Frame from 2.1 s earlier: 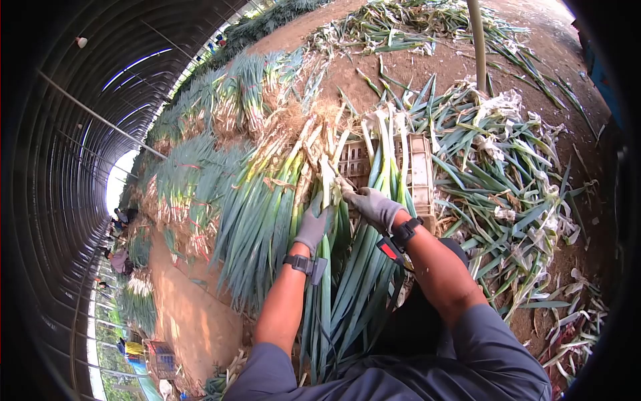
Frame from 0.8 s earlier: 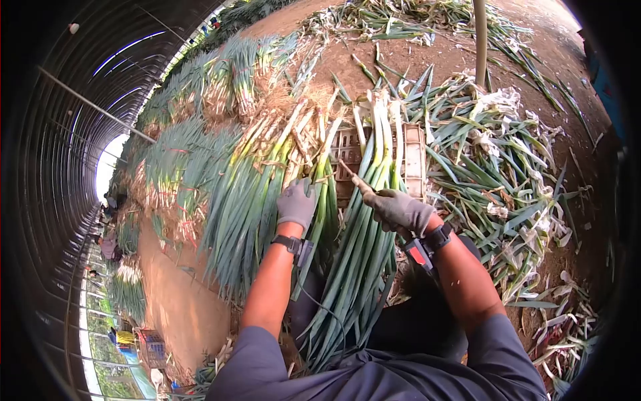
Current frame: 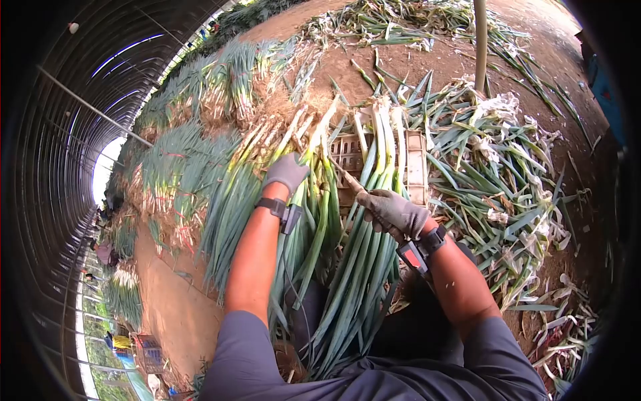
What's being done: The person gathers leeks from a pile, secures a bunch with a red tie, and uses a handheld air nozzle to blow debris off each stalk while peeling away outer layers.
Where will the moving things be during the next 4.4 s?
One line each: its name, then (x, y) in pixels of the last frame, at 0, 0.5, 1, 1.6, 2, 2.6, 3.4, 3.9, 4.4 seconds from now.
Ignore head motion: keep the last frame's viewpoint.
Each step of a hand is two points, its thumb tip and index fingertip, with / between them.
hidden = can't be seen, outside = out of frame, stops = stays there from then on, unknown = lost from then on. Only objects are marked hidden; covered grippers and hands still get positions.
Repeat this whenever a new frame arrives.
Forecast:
air nozzle with hose: (360, 190) (372, 186) (366, 192) (361, 179) (355, 189) (370, 186) (413, 161) (379, 171) (365, 173)
leek with green leaves: (295, 190) (336, 206) (335, 198) (335, 208) (334, 231) (327, 205) (387, 201) hidden hidden
leek with green leaves: hidden hidden hidden hidden hidden hidden hidden (265, 205) (262, 189)
left hand: (308, 168)/(298, 158) (342, 174)/(334, 168) (347, 179)/(330, 167) (347, 186)/(337, 170) (343, 216)/(331, 196) (332, 175)/(319, 154) (394, 177)/(383, 158) (316, 198)/(310, 197) (277, 175)/(263, 169)
right hand: (359, 194)/(370, 215) (371, 196)/(381, 210) (363, 197)/(374, 214) (359, 182)/(370, 201) (351, 190)/(353, 195) (370, 182)/(374, 202) (416, 161)/(406, 177) (381, 182)/(375, 192) (369, 183)/(366, 198)

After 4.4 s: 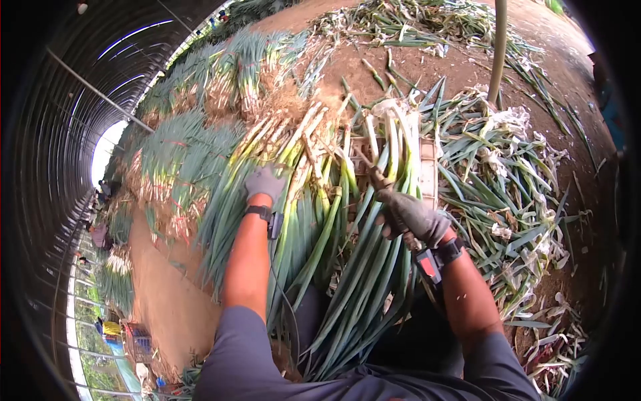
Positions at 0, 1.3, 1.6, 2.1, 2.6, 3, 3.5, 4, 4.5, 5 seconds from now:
air nozzle with hose: (381, 182) (374, 194) (371, 195) (364, 200) (386, 181) (431, 173) (432, 172) (418, 172) (394, 181) (375, 191)
leek with green leaves: (266, 188) (337, 210) (339, 220) (335, 240) (328, 223) (372, 162) (380, 204) (380, 204) (380, 204) hidden
left hand: (283, 175)/(268, 166) (350, 181)/(338, 163) (351, 205)/(338, 186) (344, 222)/(338, 208) (335, 195)/(334, 182) (380, 97)/(373, 82) (372, 173)/(370, 170) (366, 189)/(365, 183) (276, 138)/(270, 130) (336, 185)/(321, 180)
right hand: (386, 194)/(379, 209) (370, 198)/(374, 214) (366, 199)/(374, 214) (360, 199)/(366, 221) (384, 191)/(383, 206) (425, 175)/(418, 187) (429, 174)/(423, 186) (416, 177)/(413, 195) (391, 187)/(394, 205) (372, 197)/(377, 211)

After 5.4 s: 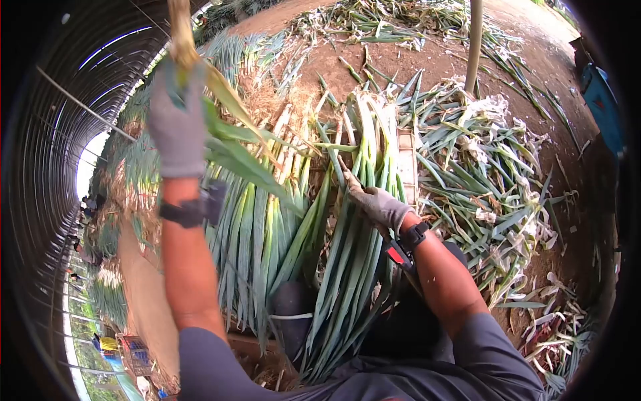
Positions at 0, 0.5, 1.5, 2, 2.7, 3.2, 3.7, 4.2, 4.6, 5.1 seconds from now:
air nozzle with hose: (355, 185) (383, 163) (349, 195) (351, 185) (335, 181) (324, 170) (327, 160) (382, 149) (402, 155) (360, 178)
leek with green leaves: (205, 115) (317, 181) (319, 198) (322, 191) (315, 213) (296, 215) (300, 208) (333, 169) (378, 186) hidden
left hand: (210, 73)/(187, 59) (331, 150)/(319, 138) (330, 179)/(318, 171) (329, 168)/(325, 165) (331, 189)/(324, 178) (319, 193)/(320, 184) (316, 192)/(320, 187) (333, 153)/(334, 134) (381, 161)/(372, 151) (324, 192)/(317, 186)
right hand: (351, 194)/(361, 206) (382, 171)/(381, 193) (350, 199)/(362, 219) (349, 194)/(360, 205) (330, 186)/(345, 193) (315, 175)/(332, 175) (317, 157)/(329, 168) (387, 156)/(375, 171) (404, 158)/(394, 165) (363, 186)/(365, 203)

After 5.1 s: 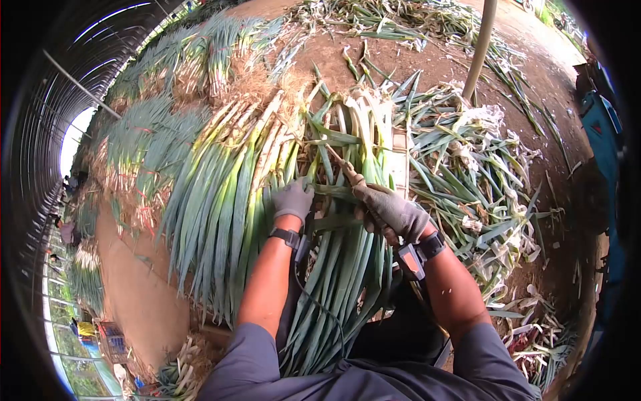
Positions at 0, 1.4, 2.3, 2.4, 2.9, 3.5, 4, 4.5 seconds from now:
air nozzle with hose: (355, 177) (347, 192) (333, 194) (332, 195) (329, 203) (328, 198) (333, 193) (333, 188)
leek with green leaves: (287, 195) (193, 81) (298, 192) (298, 193) (298, 197) (314, 211) (319, 220) (309, 235)
left hand: (311, 187)/(304, 180) (214, 79)/(198, 78) (308, 180)/(298, 162) (309, 181)/(299, 162) (312, 177)/(299, 161) (324, 196)/(314, 180) (334, 215)/(323, 195) (331, 229)/(315, 209)
right hand: (358, 187)/(358, 204) (347, 196)/(353, 214) (332, 196)/(341, 220) (330, 199)/(339, 220) (325, 202)/(328, 207) (323, 198)/(329, 196) (329, 194)/(336, 196) (328, 189)/(340, 196)

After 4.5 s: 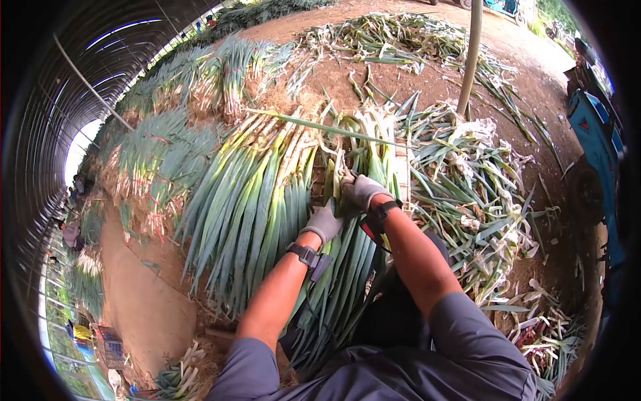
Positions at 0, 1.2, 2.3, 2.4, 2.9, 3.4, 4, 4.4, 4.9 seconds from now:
air nozzle with hose: (349, 179) (395, 152) (351, 156) (350, 159) (344, 162) (328, 176) (330, 168) (334, 161) (331, 172)
leek with green leaves: (329, 221) (363, 182) hidden hidden hidden hidden hidden hidden hidden
leek with green leaves: hidden (282, 172) (256, 177) (259, 173) (299, 159) (304, 169) (301, 176) (313, 177) (312, 195)
left hand: (348, 214)/(333, 200) (379, 150)/(365, 140) (267, 175)/(251, 166) (271, 175)/(254, 163) (306, 156)/(291, 135) (306, 157)/(293, 137) (309, 165)/(292, 155) (314, 168)/(305, 145) (315, 184)/(307, 163)
right hand: (346, 179)/(354, 188) (395, 149)/(393, 169) (355, 169)/(353, 183) (353, 171)/(352, 184) (345, 171)/(345, 185) (329, 176)/(337, 197) (327, 169)/(333, 186) (331, 159)/(336, 180) (327, 169)/(332, 180)

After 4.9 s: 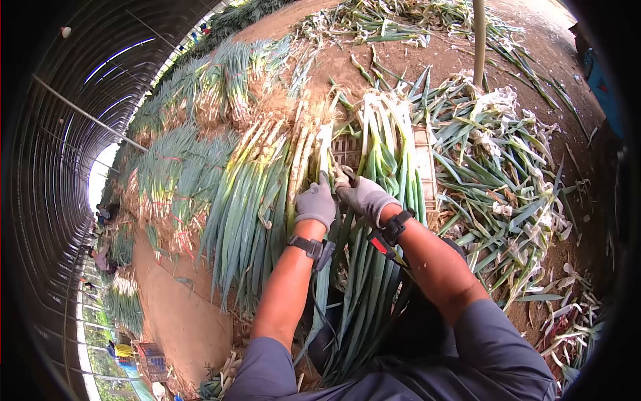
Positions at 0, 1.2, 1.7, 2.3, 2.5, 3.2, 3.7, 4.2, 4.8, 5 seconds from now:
air nozzle with hose: (343, 181) (344, 183) (353, 180) (408, 146) (400, 150) (346, 197) (356, 181) (355, 199) stops
leek with green leaves: (322, 216) (325, 233) (328, 226) (334, 133) (378, 193) (368, 219) stops
leek with green leaves: hidden hidden hidden hidden (293, 218) (289, 217) (305, 190) (324, 210) stops
left hand: (328, 196)/(316, 173) (340, 222)/(323, 198) (332, 210)/(317, 181) (337, 78)/(319, 68) (368, 158)/(359, 149) (296, 209)/(284, 201) (309, 154)/(298, 142) (323, 179)/(319, 170) (332, 185)/(321, 166) (333, 189)/(323, 171)
right hand: (337, 180)/(346, 189) (342, 178)/(346, 179) (350, 174)/(356, 182) (403, 145)/(401, 171) (397, 150)/(395, 172) (350, 208)/(363, 220) (360, 193)/(371, 210) (353, 207)/(372, 224) (357, 213)/(370, 231) (353, 207)/(366, 226)

